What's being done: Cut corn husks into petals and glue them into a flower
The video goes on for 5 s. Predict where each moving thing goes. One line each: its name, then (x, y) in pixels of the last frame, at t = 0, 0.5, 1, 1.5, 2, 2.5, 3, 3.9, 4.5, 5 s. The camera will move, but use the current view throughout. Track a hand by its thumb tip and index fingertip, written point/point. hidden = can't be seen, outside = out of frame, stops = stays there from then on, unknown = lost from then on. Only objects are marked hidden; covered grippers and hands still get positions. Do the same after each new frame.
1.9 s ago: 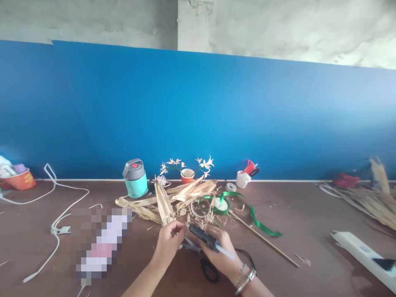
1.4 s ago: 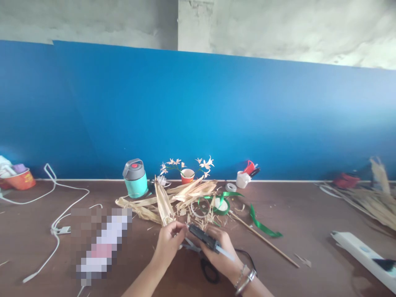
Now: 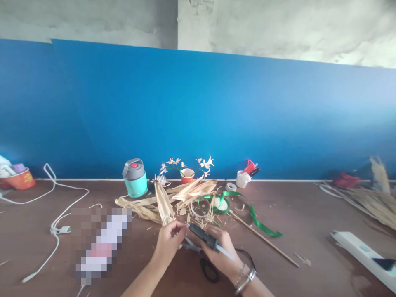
black hot glue gun: (204, 236) (204, 236) (205, 236) (205, 235) (205, 236) (204, 236) (203, 237) (207, 235) (246, 229) (255, 238)
small corn husk flower on a thin stem: (186, 225) (186, 225) (186, 225) (187, 224) (187, 224) (186, 225) (185, 226) (187, 223) (178, 217) (176, 215)
left hand: (187, 226)/(187, 233) (187, 225)/(187, 234) (188, 225)/(187, 233) (188, 226)/(188, 230) (187, 226)/(187, 230) (186, 226)/(186, 230) (186, 227)/(185, 231) (185, 225)/(185, 228) (178, 218)/(178, 220) (176, 217)/(175, 217)

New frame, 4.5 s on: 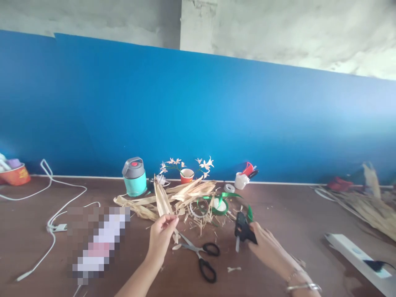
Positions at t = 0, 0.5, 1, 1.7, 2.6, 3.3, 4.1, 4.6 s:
black hot glue gun: (244, 230) (253, 238) stops
small corn husk petal: hidden hidden hidden (185, 217) (189, 234) (185, 218) stops
right hand: (253, 242)/(246, 233) (216, 232)/(212, 234) (184, 242)/(181, 245) (190, 219)/(188, 218) (197, 238)/(190, 242) (187, 216)/(187, 217) (190, 216)/(190, 215) (186, 215)/(187, 217)

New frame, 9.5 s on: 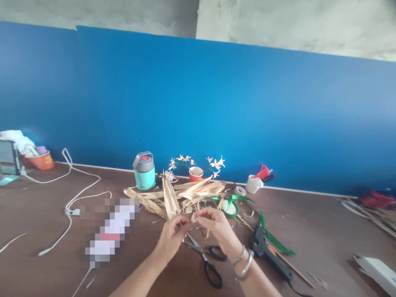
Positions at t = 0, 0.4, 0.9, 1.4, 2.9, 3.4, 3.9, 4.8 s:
small corn husk flower on a thin stem: (192, 219) (192, 220) (193, 220) (193, 220) (185, 214) stops
left hand: (190, 223)/(192, 227) (190, 223)/(191, 228) (191, 223)/(193, 224) (191, 224)/(192, 227) (184, 215)/(186, 217) (188, 217)/(188, 220) (189, 219)/(190, 221) (187, 217)/(187, 219)
right hand: (196, 218)/(195, 217) (196, 219)/(194, 217) (196, 219)/(195, 217) (196, 218)/(195, 216) (193, 221)/(187, 223) (196, 219)/(191, 222) (196, 218)/(192, 222) (195, 220)/(193, 213)

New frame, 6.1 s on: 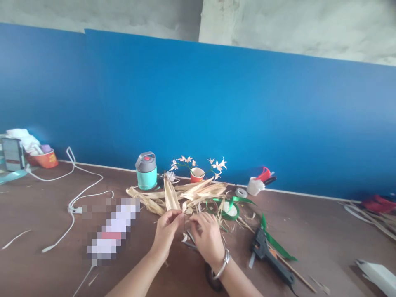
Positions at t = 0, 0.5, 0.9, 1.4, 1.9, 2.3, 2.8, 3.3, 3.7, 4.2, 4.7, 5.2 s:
left hand: (184, 214)/(184, 215) (188, 217)/(188, 218) (191, 219)/(190, 221) (191, 220)/(191, 222) (190, 220)/(190, 221) stops
right hand: (194, 223)/(190, 224) (196, 220)/(193, 223) (197, 220)/(194, 223) (198, 221)/(195, 224) (197, 221)/(195, 224) (196, 221)/(194, 224) (196, 221)/(194, 224) (196, 221)/(194, 225) (196, 222)/(195, 226) (197, 221)/(195, 225) (197, 222)/(194, 225) (194, 221)/(196, 210)

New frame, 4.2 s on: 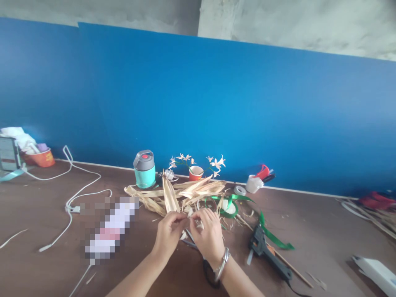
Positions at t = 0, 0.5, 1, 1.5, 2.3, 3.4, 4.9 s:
right hand: (195, 219)/(193, 223) (195, 220)/(193, 223) (193, 219)/(194, 208) (193, 219)/(191, 217) (191, 221)/(191, 219) (194, 218)/(195, 212) (195, 218)/(192, 220)

